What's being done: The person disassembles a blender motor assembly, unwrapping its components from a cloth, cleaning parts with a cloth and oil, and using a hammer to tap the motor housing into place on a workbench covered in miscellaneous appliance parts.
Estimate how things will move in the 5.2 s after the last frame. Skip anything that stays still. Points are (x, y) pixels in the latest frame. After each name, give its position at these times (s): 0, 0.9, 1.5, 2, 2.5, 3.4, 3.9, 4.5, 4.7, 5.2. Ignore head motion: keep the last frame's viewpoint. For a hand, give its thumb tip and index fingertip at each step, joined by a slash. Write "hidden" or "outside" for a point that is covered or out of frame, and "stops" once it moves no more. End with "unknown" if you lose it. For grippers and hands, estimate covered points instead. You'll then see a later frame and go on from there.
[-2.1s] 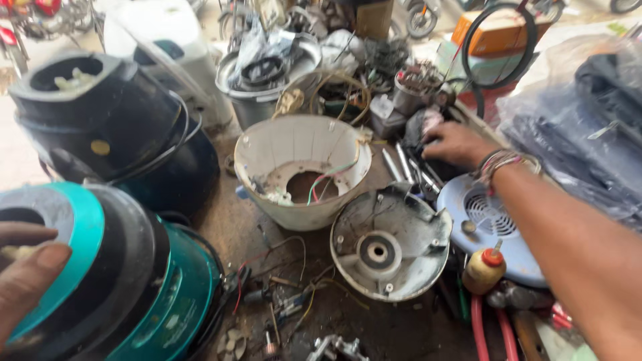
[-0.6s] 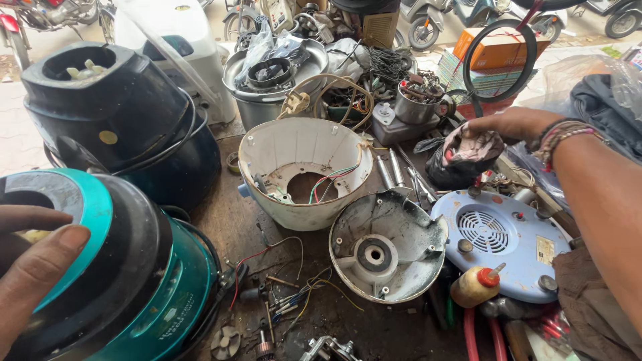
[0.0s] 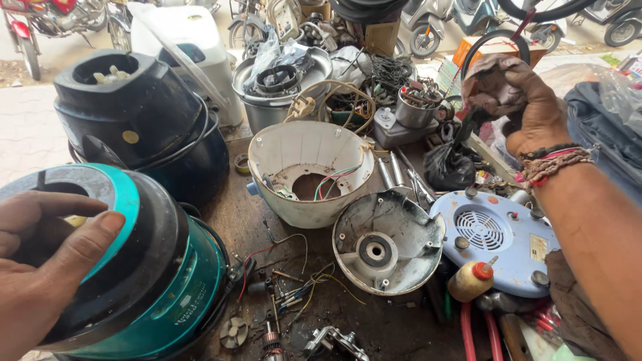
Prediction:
crumpled pink newspaper wrapper: (492, 87) (431, 135) (445, 142) (437, 216) (443, 213) (470, 179) (440, 85) (317, 279) (317, 251) (351, 264)
black plastic bag: (448, 165) (448, 165) (448, 165) (448, 165) (448, 165) (437, 158) (433, 155) (454, 200) stops
left hand: (117, 223)/(101, 216) (116, 221)/(99, 214) (116, 223)/(98, 217) (410, 246)/(379, 214) (412, 213)/(400, 211) (435, 176)/(426, 171) (419, 88)/(430, 74) (306, 298)/(301, 253) (306, 271)/(304, 223) (330, 282)/(336, 221)
right hand: (510, 68)/(498, 62) (424, 154)/(450, 125) (464, 147)/(463, 128) (447, 234)/(454, 199) (453, 227)/(454, 198) (505, 173)/(488, 160) (431, 176)/(450, 127) (431, 242)/(413, 202) (409, 251)/(397, 211) (407, 272)/(397, 233)

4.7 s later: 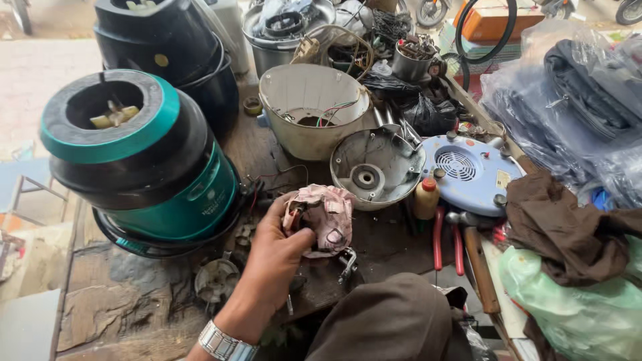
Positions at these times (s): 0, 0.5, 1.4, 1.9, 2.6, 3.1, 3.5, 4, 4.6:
crumpled pink newspaper wrapper: (321, 219) (347, 225) (331, 290) (329, 305) (314, 304) (319, 314) (319, 284) (328, 270) (341, 274)
blue motor stator with white wires: hidden hidden hidden hidden hidden hidden hidden (324, 296) (340, 294)
left hand: (312, 234)/(311, 197) (330, 239)/(337, 191) (307, 287)/(303, 259) (312, 294)/(304, 261) (296, 274)/(299, 256) (295, 275)/(307, 261) (307, 275)/(318, 259) (319, 280)/(326, 278) (276, 288)/(275, 281)
right hand: (392, 214)/(384, 184) (390, 231)/(385, 204) (386, 305)/(371, 305) (375, 307)/(365, 306) (344, 355)/(347, 357) (346, 321)/(346, 297) (391, 295)/(382, 290) (327, 323)/(350, 293) (349, 294)/(364, 276)

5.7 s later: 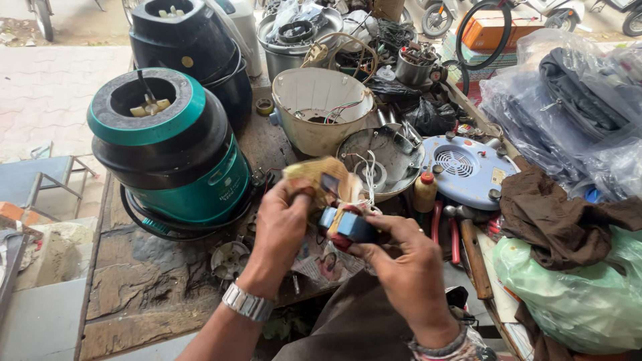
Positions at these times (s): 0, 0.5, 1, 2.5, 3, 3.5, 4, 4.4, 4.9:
crumpled pink newspaper wrapper: (321, 196) (311, 234) (198, 174) (355, 281) hidden hidden hidden hidden hidden
blue motor stator with white wires: (347, 224) (412, 188) (401, 220) (382, 222) stops
left hand: (312, 187)/(319, 183) (280, 192)/(279, 195) (160, 151)/(152, 143) (376, 302)/(366, 295) (337, 271)/(318, 225) (394, 319)/(365, 252) (372, 314)/(377, 286) (301, 325)/(283, 335) (280, 347)/(264, 354)
right hand: (358, 244)/(368, 219) (437, 214)/(425, 184) (404, 244)/(417, 217) (363, 295)/(341, 281) (378, 295)/(361, 274) (457, 313)/(406, 315) (460, 314)/(379, 285) (349, 352)/(355, 299) (341, 356)/(342, 322)

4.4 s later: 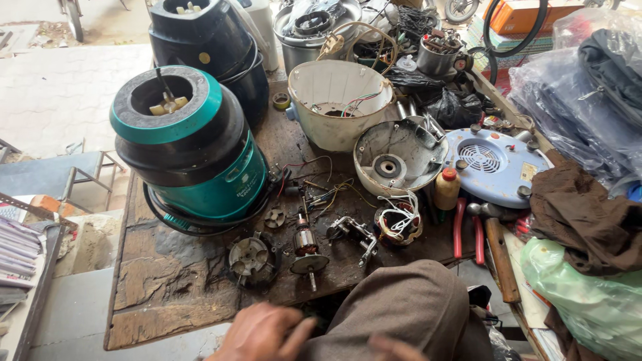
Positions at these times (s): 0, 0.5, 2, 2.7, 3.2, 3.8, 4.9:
left hand: (312, 326)/(295, 335) (292, 346)/(277, 353) (397, 224)/(397, 216) (341, 211)/(348, 206) (346, 242)/(359, 255) (348, 360)/(374, 305) (403, 155)/(397, 147)
right hand: (362, 354)/(369, 299) (354, 358)/(355, 323) (399, 221)/(400, 197) (455, 201)/(477, 187) (404, 212)/(405, 193) (388, 209)/(393, 200) (391, 232)/(403, 212)

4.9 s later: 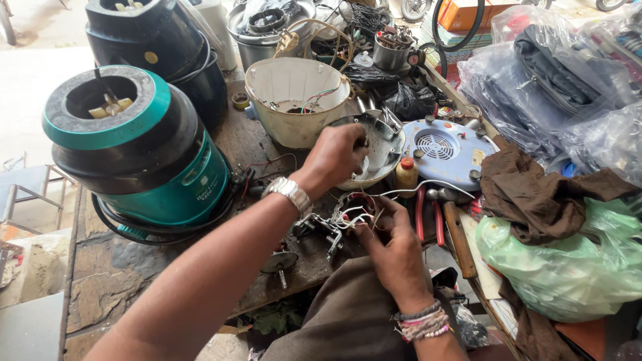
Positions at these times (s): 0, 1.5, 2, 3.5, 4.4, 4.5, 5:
metal motor bracket: (321, 231) (321, 231) (321, 231) (352, 192) (352, 195) (357, 198) (357, 198)
left hand: (367, 151)/(360, 144) (336, 257)/(351, 236) (248, 215)/(255, 196) (325, 209)/(327, 200) (327, 216)/(327, 199) (330, 220)/(330, 191) (340, 227)/(344, 214)
right hand: (358, 227)/(368, 207) (372, 198)/(385, 184) (373, 153)/(367, 148) (377, 215)/(380, 191) (378, 220)/(380, 197) (379, 220)/(383, 187) (374, 223)/(381, 195)

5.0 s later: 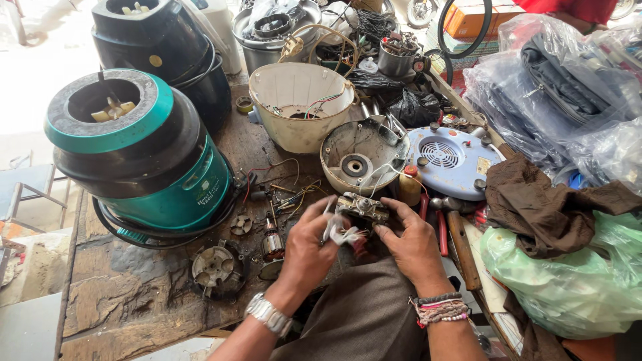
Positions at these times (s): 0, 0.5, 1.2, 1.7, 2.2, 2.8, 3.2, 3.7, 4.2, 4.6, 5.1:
blue motor stator with white wires: (359, 224) (352, 224) (351, 225) (351, 226) (353, 225) (368, 219) (333, 207) (322, 209) (330, 210) stops
metal motor bracket: (362, 208) (357, 210) (354, 211) (354, 212) (354, 212) (354, 205) (317, 190) (302, 192) (307, 197) (306, 196) (300, 196)
left hand: (343, 234)/(348, 222) (328, 279)/(338, 267) (330, 282)/(339, 270) (330, 281)/(339, 270) (320, 259)/(319, 218) (379, 242)/(348, 193) (341, 202)/(318, 184) (288, 190)/(333, 190) (297, 194)/(347, 198) (297, 195)/(346, 198) (315, 208)/(336, 197)
right hand: (378, 230)/(385, 203) (373, 229)/(380, 198) (371, 231)/(378, 201) (372, 232)/(378, 201) (371, 233)/(378, 202) (389, 237)/(383, 212) (358, 236)/(381, 187) (317, 239)/(349, 180) (324, 236)/(355, 182) (323, 238)/(357, 186) (317, 244)/(360, 186)

